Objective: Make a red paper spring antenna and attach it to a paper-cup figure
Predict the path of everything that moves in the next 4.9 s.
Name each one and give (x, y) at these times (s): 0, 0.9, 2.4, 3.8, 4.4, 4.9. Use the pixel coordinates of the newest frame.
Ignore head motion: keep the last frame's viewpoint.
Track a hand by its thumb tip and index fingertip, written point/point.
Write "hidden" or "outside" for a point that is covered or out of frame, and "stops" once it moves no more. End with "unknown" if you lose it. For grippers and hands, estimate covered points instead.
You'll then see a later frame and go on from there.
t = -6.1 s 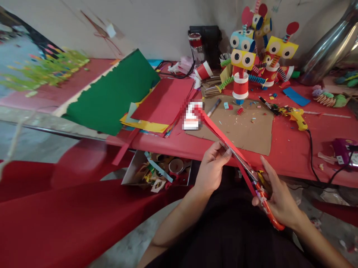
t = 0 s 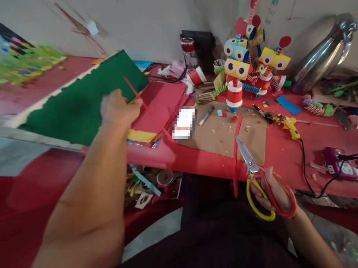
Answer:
scissors with red and yellow handles: (257, 174) hidden (269, 144) (272, 142) stops
long red paper strip: (235, 156) (236, 155) (228, 157) (232, 165) (228, 166) (221, 161)
red paper strip offcut: (147, 107) (155, 121) stops
left hand: (147, 105)/(140, 99) (239, 152)/(235, 149) (229, 151)/(225, 148) (233, 161)/(231, 151) (225, 157)/(224, 156) (196, 143)/(190, 147)

